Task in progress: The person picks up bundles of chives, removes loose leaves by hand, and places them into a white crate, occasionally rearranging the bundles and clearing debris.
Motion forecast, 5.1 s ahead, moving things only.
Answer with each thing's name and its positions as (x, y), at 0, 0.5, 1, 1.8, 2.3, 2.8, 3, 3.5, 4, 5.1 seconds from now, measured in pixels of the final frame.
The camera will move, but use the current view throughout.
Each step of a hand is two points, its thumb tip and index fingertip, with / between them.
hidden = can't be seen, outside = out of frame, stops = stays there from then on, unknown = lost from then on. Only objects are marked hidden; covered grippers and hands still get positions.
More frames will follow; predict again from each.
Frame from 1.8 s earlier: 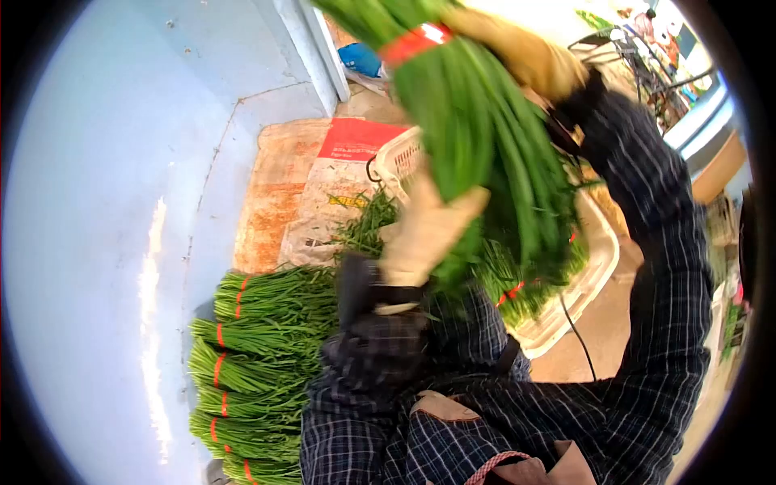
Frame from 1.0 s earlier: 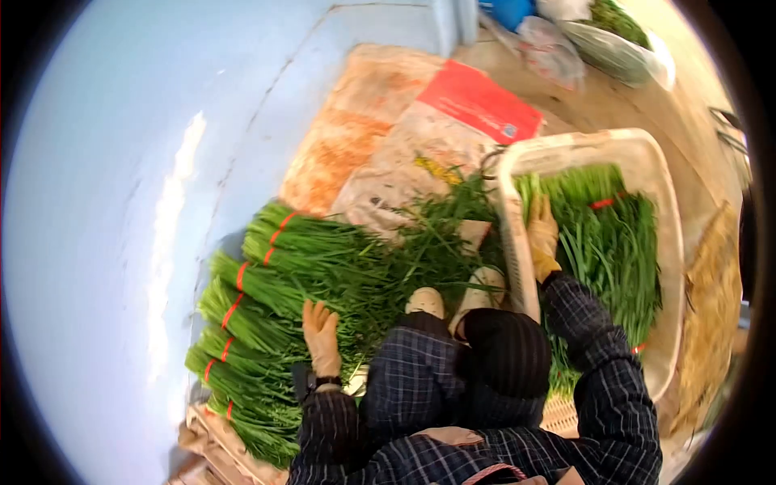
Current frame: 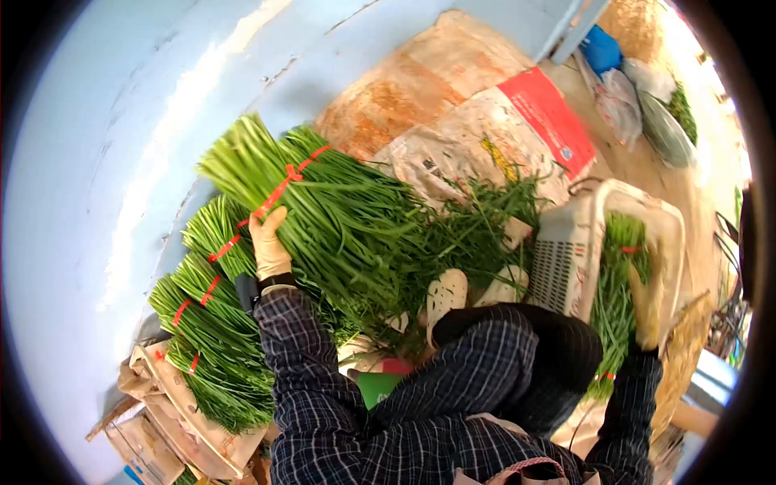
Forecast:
chive bundle with red band: (313, 224) (266, 301) (178, 264) (150, 198) (144, 144) (108, 183) (97, 181) (60, 226) (59, 226) (46, 310)
left hand: (279, 206)/(261, 191) (225, 367)/(277, 225) (46, 287)/(75, 204) unknown
right hand: (628, 272)/(655, 235) (362, 397)/(334, 245) (602, 410)/(570, 343) (644, 423)/(615, 394) outside/(641, 394) unknown

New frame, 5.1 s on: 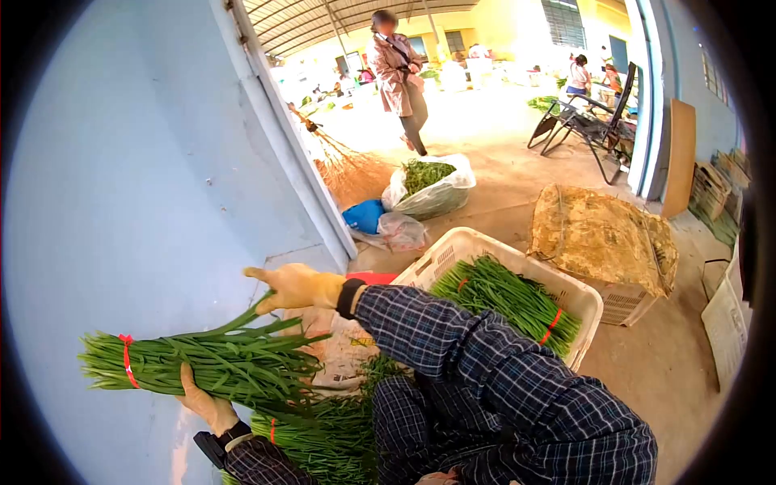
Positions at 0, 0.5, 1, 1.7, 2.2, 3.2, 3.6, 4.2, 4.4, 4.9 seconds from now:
chive bundle with red band: (204, 364) (206, 357) (226, 351) (215, 349) (248, 324) (482, 288) (457, 331) (449, 317) (453, 324) (453, 324)
left hand: (183, 360)/(171, 354) (193, 343)/(177, 339) (191, 341)/(195, 329) (195, 339)/(182, 347) (259, 321)/(223, 311) (500, 294)/(471, 283) (481, 310)/(451, 300) (278, 441)/(269, 451) (273, 440)/(269, 450) (280, 449)/(267, 454)
right hand: (259, 298)/(253, 277) (274, 263)/(279, 287) (328, 359)/(335, 357) (324, 319)/(319, 328) (278, 312)/(268, 236) (456, 263)/(450, 230) (429, 321)/(436, 290) (432, 314)/(433, 288) (444, 301)/(445, 276) (403, 323)/(393, 294)

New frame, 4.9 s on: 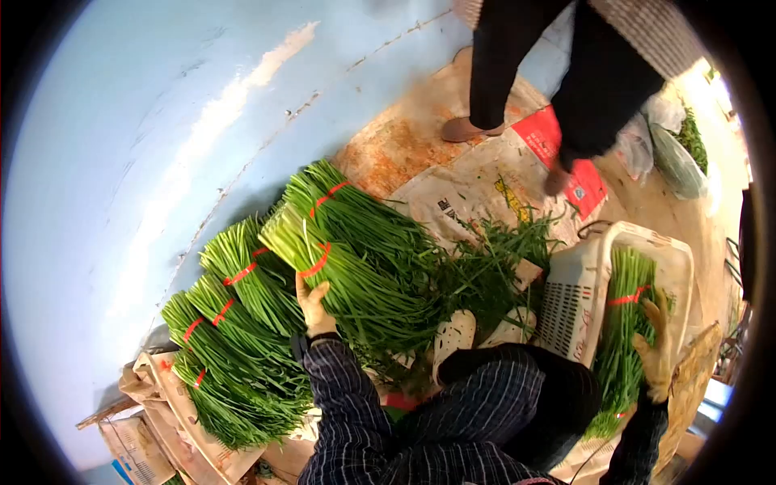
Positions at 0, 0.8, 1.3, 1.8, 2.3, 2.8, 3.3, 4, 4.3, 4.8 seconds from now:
chive bundle with red band: (346, 285) (271, 444) (233, 456) (228, 468) (247, 431) (230, 435) (238, 439) (231, 430) (226, 440) (209, 455)
left hand: (325, 281)/(300, 264) (269, 454)/(282, 393) (211, 479)/(199, 447) outside/(195, 453) (190, 451)/(194, 410) (183, 465)/(179, 415) (186, 463)/(184, 419) (177, 458)/(171, 412) (177, 470)/(168, 421) outside/(158, 441)
right hand: (632, 333)/(657, 289) (303, 484)/(260, 417) outside/(470, 466) outside/(430, 477) outside/(459, 451) outside/(452, 458) (449, 447)/(431, 431) (509, 401)/(509, 366) (433, 482)/(435, 441) outside/(460, 442)

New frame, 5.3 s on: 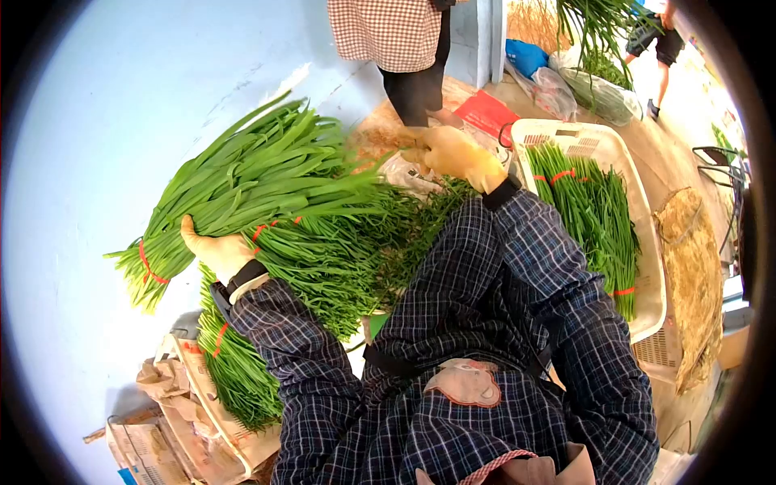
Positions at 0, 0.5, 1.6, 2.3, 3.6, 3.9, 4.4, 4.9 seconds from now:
chive bundle with red band: (230, 194) (224, 191) (228, 197) (224, 186) (246, 158) (236, 170) (240, 185) (323, 146)
left hand: (185, 211)/(195, 195) (184, 197)/(194, 182) (206, 201)/(208, 207) (221, 178)/(208, 179) (197, 154)/(206, 145) (187, 183)/(201, 166) (217, 187)/(239, 141) (352, 194)/(333, 147)
right hand: (403, 142)/(403, 137) (365, 210)/(382, 215) (412, 161)/(407, 157) (311, 196)/(308, 166) (368, 206)/(379, 225) (437, 172)/(431, 164) (373, 253)/(352, 203) (414, 142)/outside

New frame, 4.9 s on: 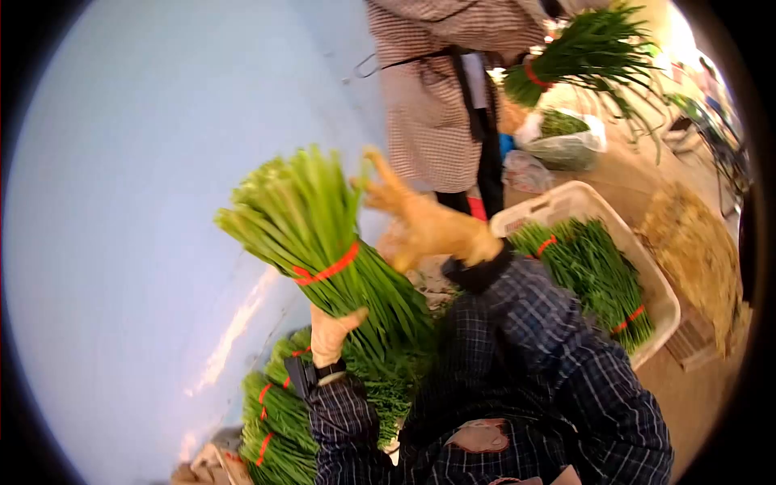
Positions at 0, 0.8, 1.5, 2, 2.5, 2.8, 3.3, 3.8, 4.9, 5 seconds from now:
chive bundle with red band: (342, 279) (463, 203) (590, 262) (571, 283) (566, 282) (557, 298) (568, 296) (568, 281) stops
left hand: (365, 306)/(349, 279) (487, 237)/(443, 195) (577, 270)/(578, 248) (560, 286)/(563, 258) (577, 236)/(574, 218) (571, 248)/(565, 249) (570, 243)/(569, 234) (570, 250)/(571, 237) (616, 284)/(626, 268) (617, 282)/(626, 266)
right hand: (385, 272)/(372, 153) (476, 206)/(485, 147) (572, 218)/(578, 193) (554, 235)/(564, 231) (563, 244)/(562, 237) (560, 261)/(556, 261) (589, 256)/(586, 242) (667, 266)/(670, 258) (676, 277)/(670, 285) (671, 285)/(666, 293)

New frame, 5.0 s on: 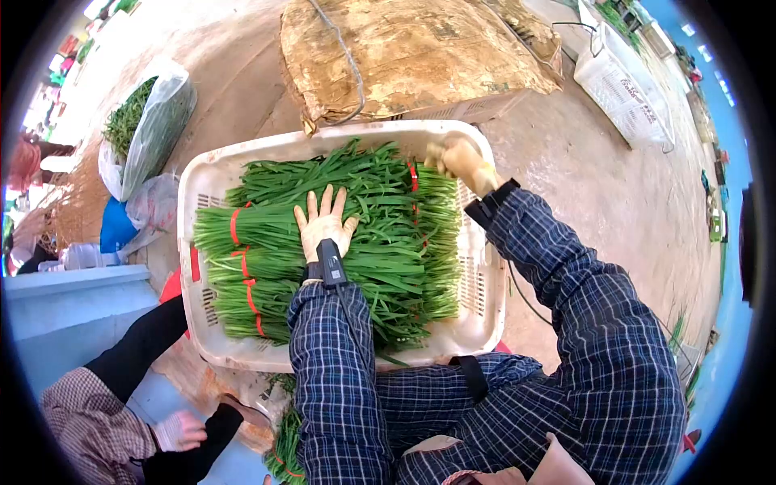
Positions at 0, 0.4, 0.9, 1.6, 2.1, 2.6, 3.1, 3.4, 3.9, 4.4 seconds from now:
chive bundle with red band: hidden hidden hidden (293, 457) (302, 421) (269, 484) outside outside outside outside
left hand: (354, 216)/(340, 185) (391, 243)/(372, 214) (374, 418)/(324, 419) (307, 471)/(311, 472) (292, 433)/(296, 445) outside outside outside outside outside
right hand: (427, 144)/(429, 159) (427, 180)/(423, 189) (385, 347)/(388, 333) (288, 468)/(263, 474) (257, 390)/(236, 369) (249, 459)/(228, 455) outside outside outside outside

